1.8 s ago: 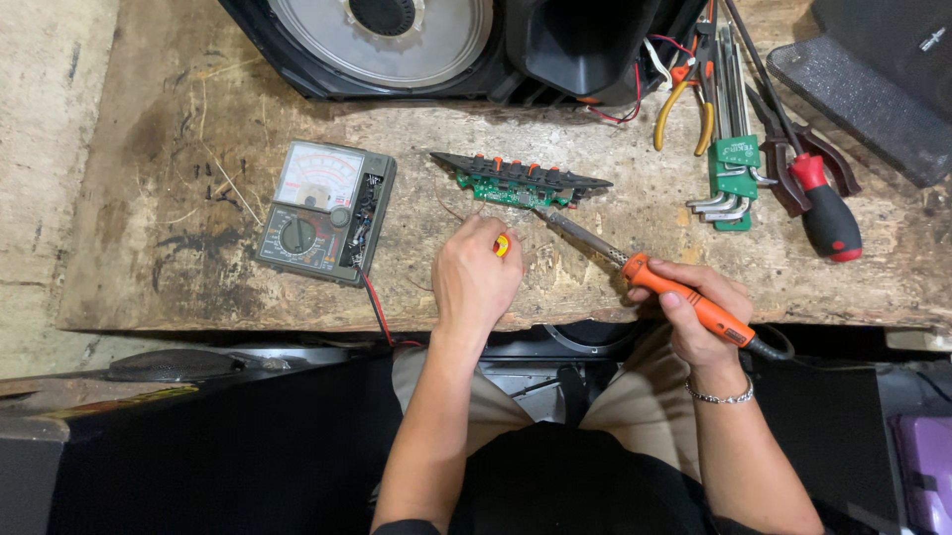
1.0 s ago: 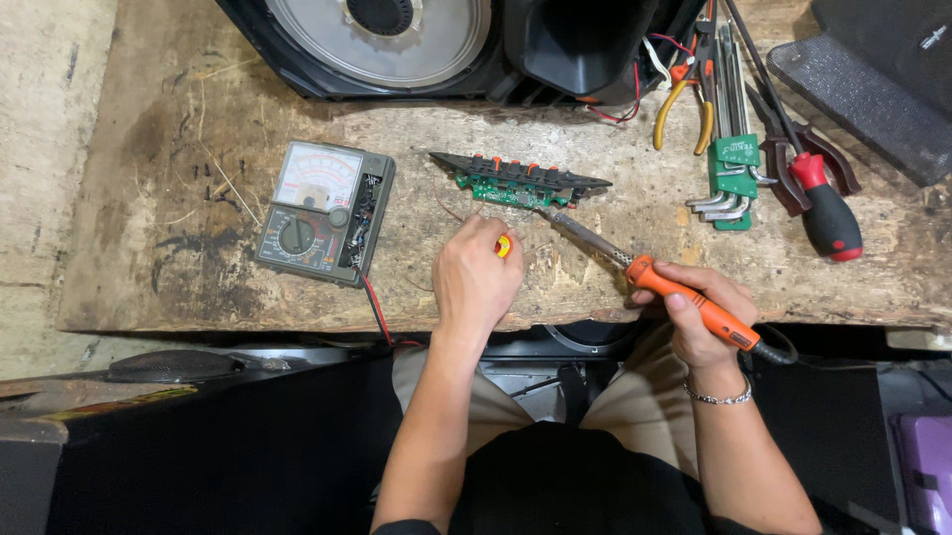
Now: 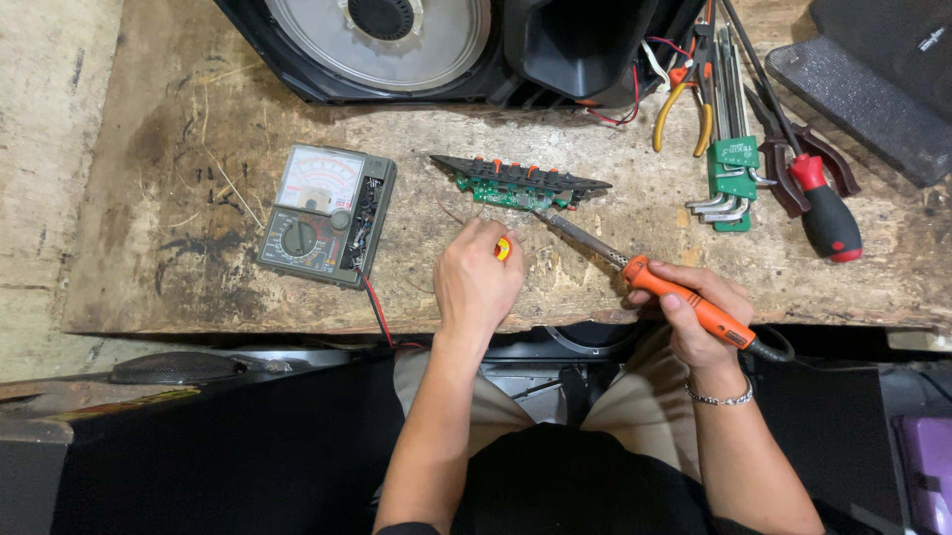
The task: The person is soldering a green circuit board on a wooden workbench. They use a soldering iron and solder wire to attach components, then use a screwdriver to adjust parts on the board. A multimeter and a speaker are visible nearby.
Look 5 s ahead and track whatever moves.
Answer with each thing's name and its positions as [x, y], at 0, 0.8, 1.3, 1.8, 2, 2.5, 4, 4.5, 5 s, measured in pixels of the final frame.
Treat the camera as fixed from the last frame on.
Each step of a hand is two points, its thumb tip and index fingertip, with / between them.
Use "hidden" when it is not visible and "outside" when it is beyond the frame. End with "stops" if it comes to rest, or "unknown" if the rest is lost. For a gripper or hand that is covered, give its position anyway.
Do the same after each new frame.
orange soldering iron: [641, 273] [646, 276] [658, 285] [773, 307] [751, 308] [662, 276] [654, 278] stops
yellow and red solder wire spool: [503, 248] [502, 250] [448, 215] [430, 206] stops
green circuit board with black panel: [519, 184] [519, 184] [519, 184] [532, 181] [539, 176] [542, 170] [548, 168] stops
left hand: [511, 240]/[507, 244] [510, 241]/[506, 247] [481, 208]/[446, 195] [527, 182]/[524, 161] [532, 170]/[524, 155] [534, 168]/[530, 142] stops
right hand: [658, 299]/[650, 267] [667, 302]/[659, 269] [688, 310]/[675, 278] [830, 343]/[799, 309] [797, 336]/[777, 309] [680, 316]/[684, 279] [660, 312]/[662, 286] [653, 314]/[655, 288] [649, 314]/[651, 288]

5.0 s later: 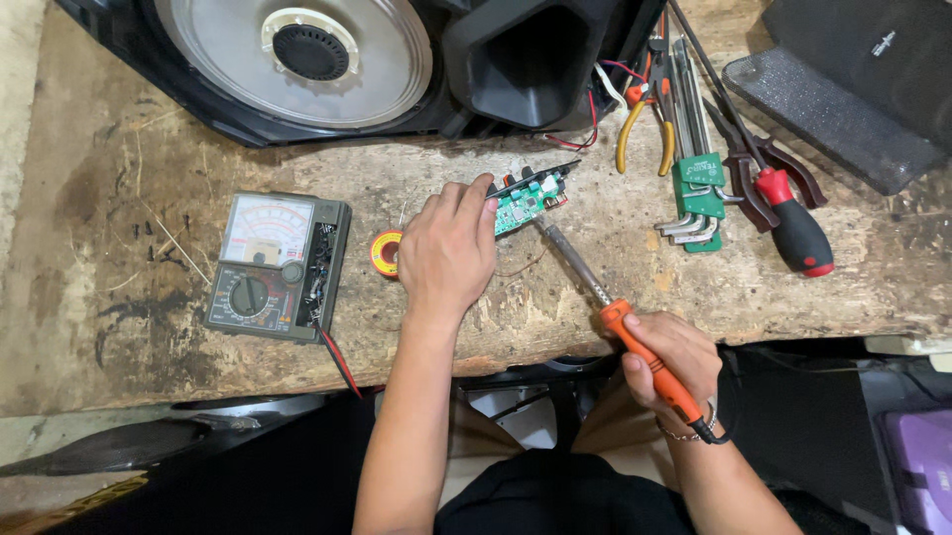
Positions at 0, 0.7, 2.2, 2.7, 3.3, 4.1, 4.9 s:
orange soldering iron: [619, 318] [620, 317] outside outside outside hidden hidden
green circuit board with black panel: [506, 205] [505, 205] [511, 210] [509, 210] [497, 219] stops
orange and black utility knife: [659, 77] [659, 77] [659, 77] [659, 77] outside [631, 217] [628, 218]
left hand: [495, 204]/[491, 179] [493, 203]/[489, 179] [495, 206]/[498, 178] [490, 206]/[500, 180] [481, 213]/[493, 188] [524, 239]/[505, 178] [522, 242]/[506, 182]
right hand: [623, 357]/[623, 327] [625, 357]/[624, 327] outside outside outside [566, 226]/[555, 219] [562, 223]/[550, 223]

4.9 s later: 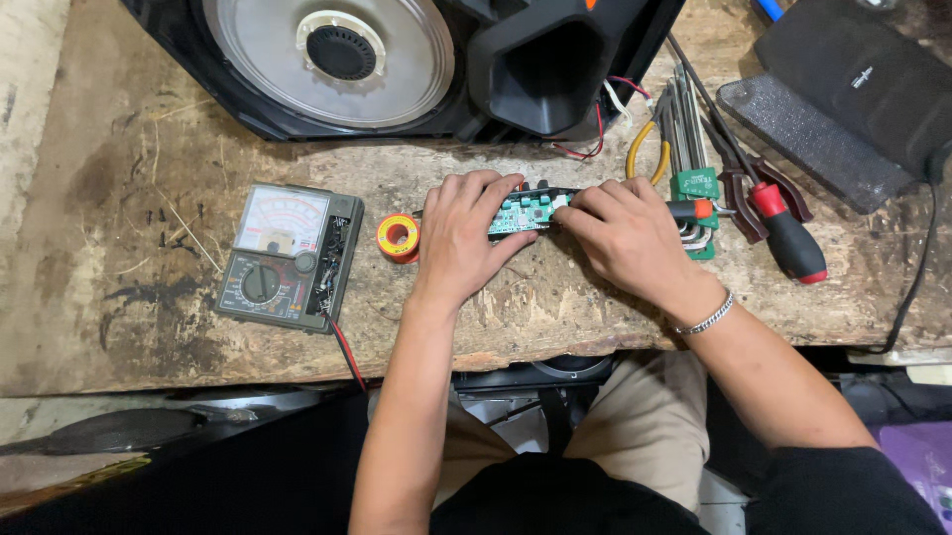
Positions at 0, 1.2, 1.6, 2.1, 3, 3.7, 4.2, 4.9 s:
orange and black utility knife: [634, 217] [637, 211] [638, 210] [638, 207] [639, 209] [652, 203] [654, 203] [646, 205]
right hand: [572, 221]/[560, 220] [572, 221]/[560, 222] [574, 220]/[561, 221] [564, 233]/[560, 232] [577, 220]/[565, 219] [583, 221]/[582, 222] [583, 217]/[581, 216] [578, 216]/[571, 215]

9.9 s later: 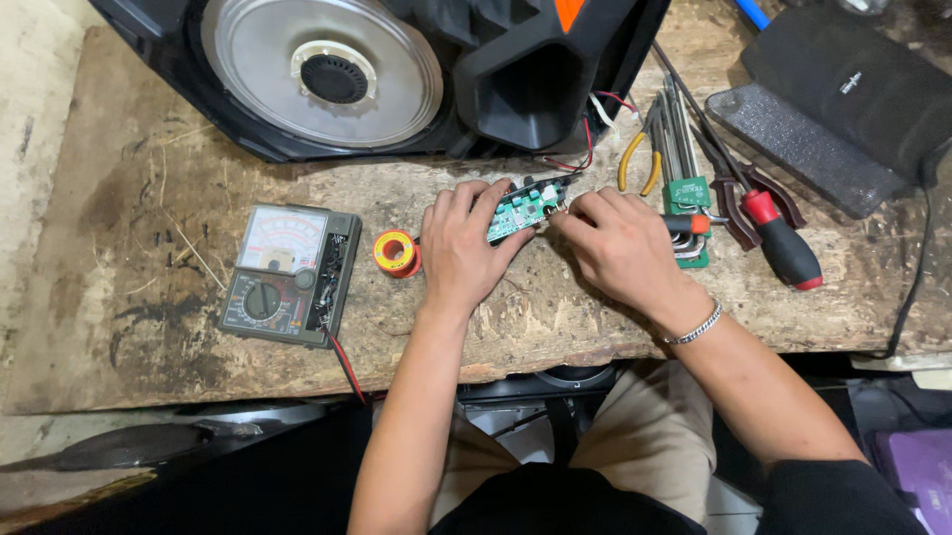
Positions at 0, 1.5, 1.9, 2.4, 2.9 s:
orange and black utility knife: [629, 220] [762, 189] stops
flat black pouch with grey case: [833, 107] [833, 107] [884, 51] outside [736, 12]
right hand: [567, 227]/[558, 224] [783, 196]/[815, 136] [884, 126]/[926, 79] outside [669, 101]/[680, 25]

